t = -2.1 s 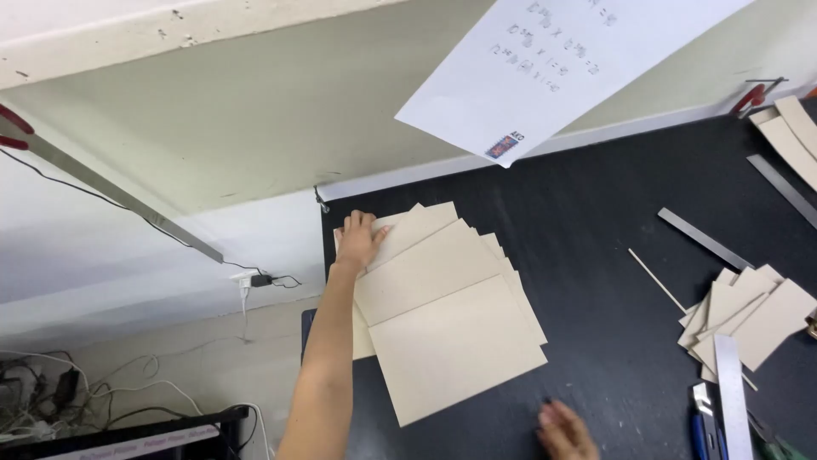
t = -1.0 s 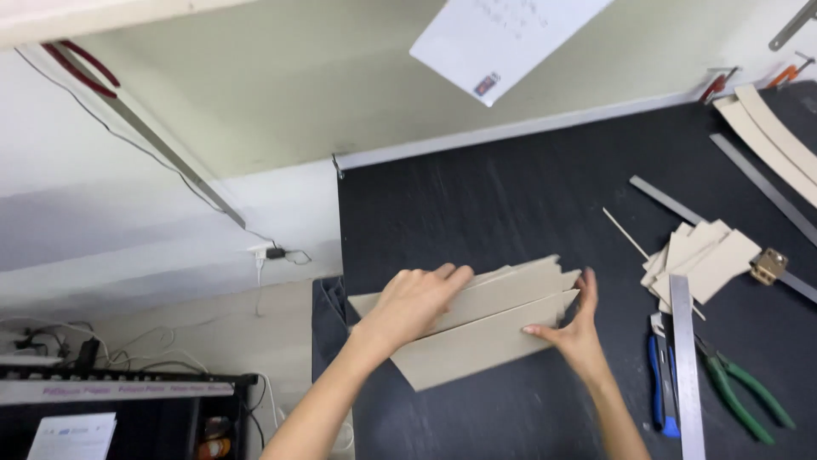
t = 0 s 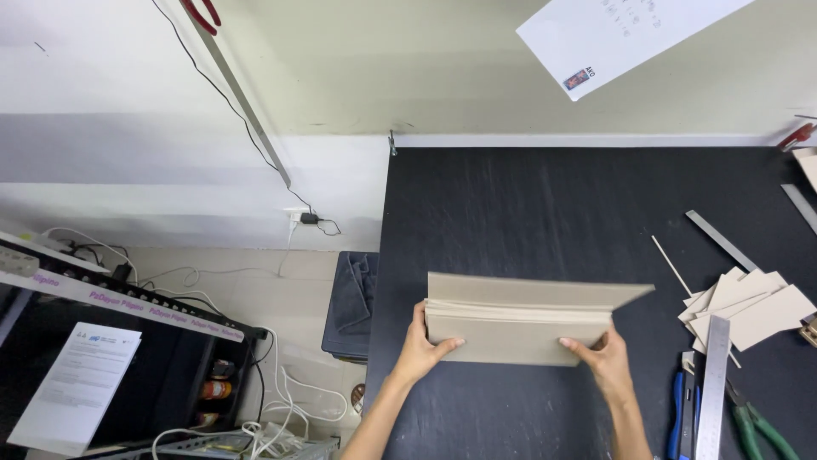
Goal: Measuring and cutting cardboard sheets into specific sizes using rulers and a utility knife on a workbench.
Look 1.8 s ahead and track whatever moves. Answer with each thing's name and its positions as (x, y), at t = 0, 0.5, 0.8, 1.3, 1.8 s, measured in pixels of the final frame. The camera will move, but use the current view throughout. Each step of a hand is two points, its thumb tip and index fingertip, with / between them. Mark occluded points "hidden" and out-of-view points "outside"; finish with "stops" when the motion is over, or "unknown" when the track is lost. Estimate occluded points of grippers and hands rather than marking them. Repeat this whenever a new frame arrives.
large cardboard sheet: (530, 291) (535, 310) (534, 295) (528, 296) (520, 297)
left hand: (463, 341)/(437, 301) (452, 328)/(437, 301) (463, 336)/(426, 281) (453, 323)/(439, 294) (450, 323)/(436, 299)
right hand: (563, 340)/(579, 311) (554, 346)/(569, 325) (543, 344)/(586, 310) (557, 339)/(579, 323) (559, 341)/(582, 316)

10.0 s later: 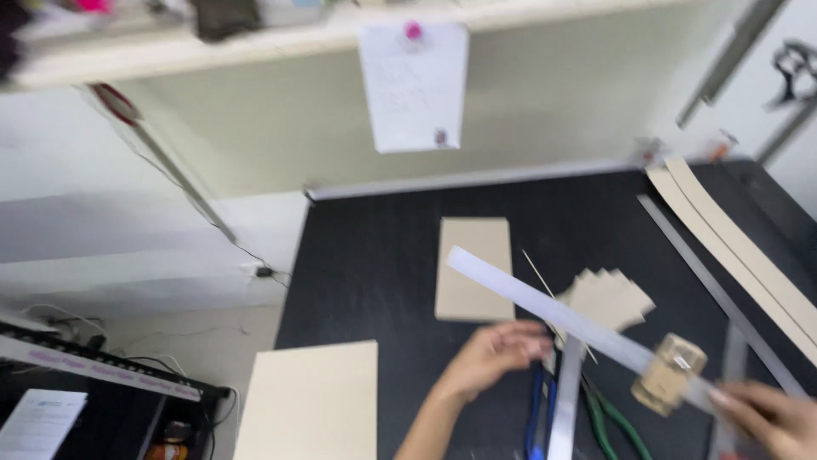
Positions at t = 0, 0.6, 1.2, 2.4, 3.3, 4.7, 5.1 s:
steel ruler with brass stop: (651, 364) (604, 367) (588, 370) (659, 360) stops
orange combination square: hidden outside outside outside (711, 397) (617, 434) (573, 451)
left hand: (534, 347)/(541, 328) (538, 351)/(549, 346) (557, 370)/(566, 365) (442, 396)/(448, 392) (589, 387)/(579, 363) (518, 422)/(517, 393) (487, 458)/(479, 422)
right hand: (705, 390)/(705, 393) (663, 387)/(658, 385) (639, 384)/(634, 383) outside/(718, 444) (762, 429)/(701, 394) (632, 456)/(616, 446) (580, 456)/outside

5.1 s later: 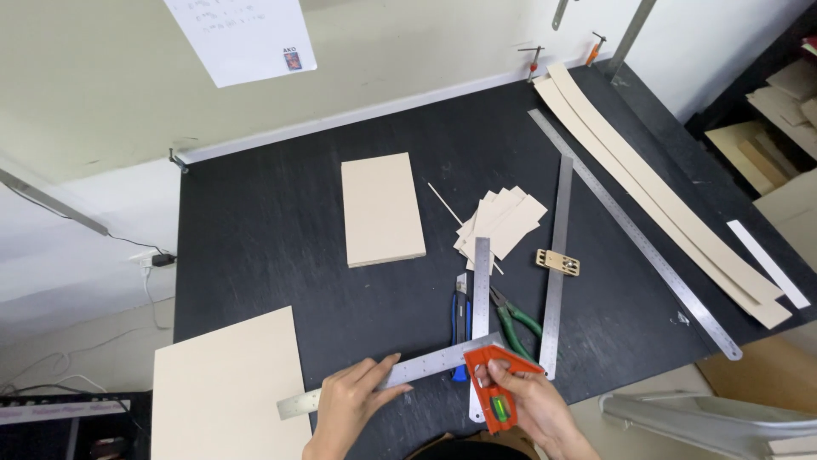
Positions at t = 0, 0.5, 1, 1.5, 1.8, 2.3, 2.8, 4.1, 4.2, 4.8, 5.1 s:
orange combination square: (483, 360) (420, 352) (209, 351) (161, 338) (173, 322) (208, 315) (229, 320) (262, 353) (263, 354) (231, 370) (253, 369)
green-handled pliers: (513, 319) (431, 323) (345, 327) (254, 331) (223, 336) (246, 324) (264, 333) (388, 371) stops
plain steel ruler: (480, 326) (480, 303) (402, 335) outside stops
left hand: (408, 388)/(396, 358) (376, 396)/(359, 379) (230, 426)/(269, 416) (162, 429)/(206, 424) (163, 416)/(203, 410) (186, 411)/(196, 395) (202, 420)/(210, 406) (185, 402)/(158, 376) (188, 401)/(159, 375) (216, 400)/(183, 350) (176, 409)/(154, 377)
right hand: (491, 362)/(482, 371) (482, 345)/(490, 305) (461, 324)/(448, 290) (292, 379)/(283, 335) (266, 378)/(256, 335) (286, 371)/(270, 327) (298, 374)/(287, 336) (308, 339)/(302, 339) (305, 346)/(315, 341) (263, 371)/(259, 377) (295, 350)/(284, 364)

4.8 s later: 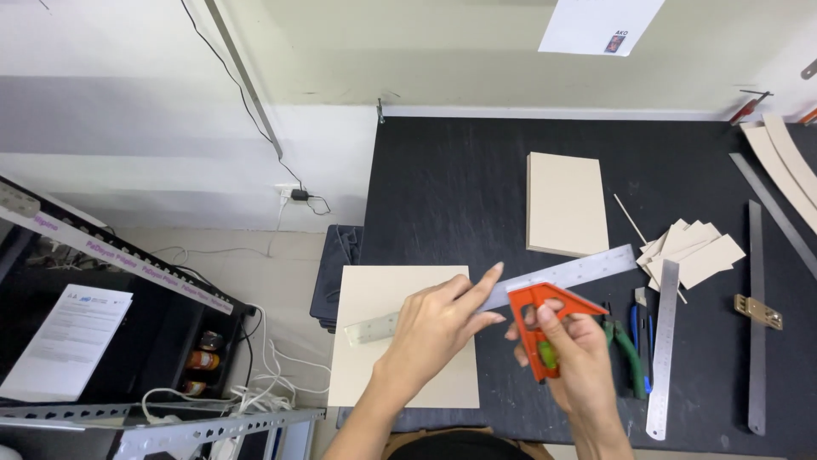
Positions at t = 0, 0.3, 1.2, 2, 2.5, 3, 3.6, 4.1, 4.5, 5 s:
orange combination square: (534, 299) (570, 303) (545, 315) (550, 312) (554, 315) (551, 315) (551, 315) (549, 317) (545, 314) (538, 314)
left hand: (495, 322)/(497, 268) (475, 317)/(476, 282) (500, 326)/(509, 296) (508, 322)/(511, 293) (509, 324)/(516, 296) (504, 326)/(514, 295) (506, 326)/(515, 299) (505, 327)/(513, 301) (505, 328)/(511, 298) (500, 325)/(505, 295)
right hand: (542, 311)/(535, 314) (588, 300)/(560, 311) (550, 324)/(527, 330) (553, 323)/(535, 327) (557, 327)/(547, 331) (550, 326)/(540, 331) (556, 323)/(530, 318) (553, 324)/(533, 324) (543, 327)/(544, 328) (544, 321)/(522, 333)

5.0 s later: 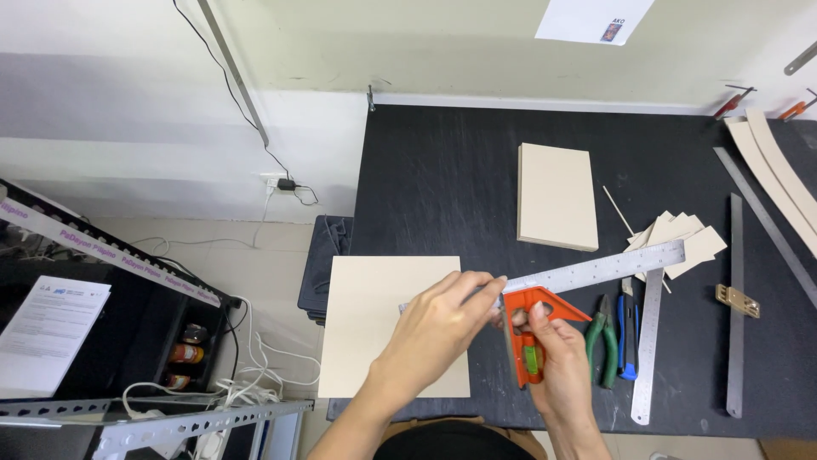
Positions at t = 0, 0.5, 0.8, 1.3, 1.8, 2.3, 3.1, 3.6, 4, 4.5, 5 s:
orange combination square: (531, 299) (522, 307) (504, 301) (501, 304) (509, 307) (496, 316) (447, 348) (449, 381) (438, 381) (449, 356) (391, 360)
left hand: (493, 310)/(499, 280) (486, 314)/(494, 288) (471, 311)/(478, 283) (470, 312)/(477, 285) (481, 309)/(489, 284) (469, 349)/(473, 318) (460, 370)/(452, 359) (465, 402)/(457, 398) (465, 403)/(463, 384) (439, 330)/(462, 353) (399, 342)/(401, 338)
right hand: (536, 306)/(514, 319) (518, 318)/(515, 314) (503, 313)/(497, 308) (501, 310)/(484, 312) (493, 321)/(499, 322) (486, 330)/(487, 336) (478, 358)/(474, 346) (484, 392)/(473, 385) (467, 405)/(464, 347) (473, 398)/(472, 345) (609, 322)/(625, 315)

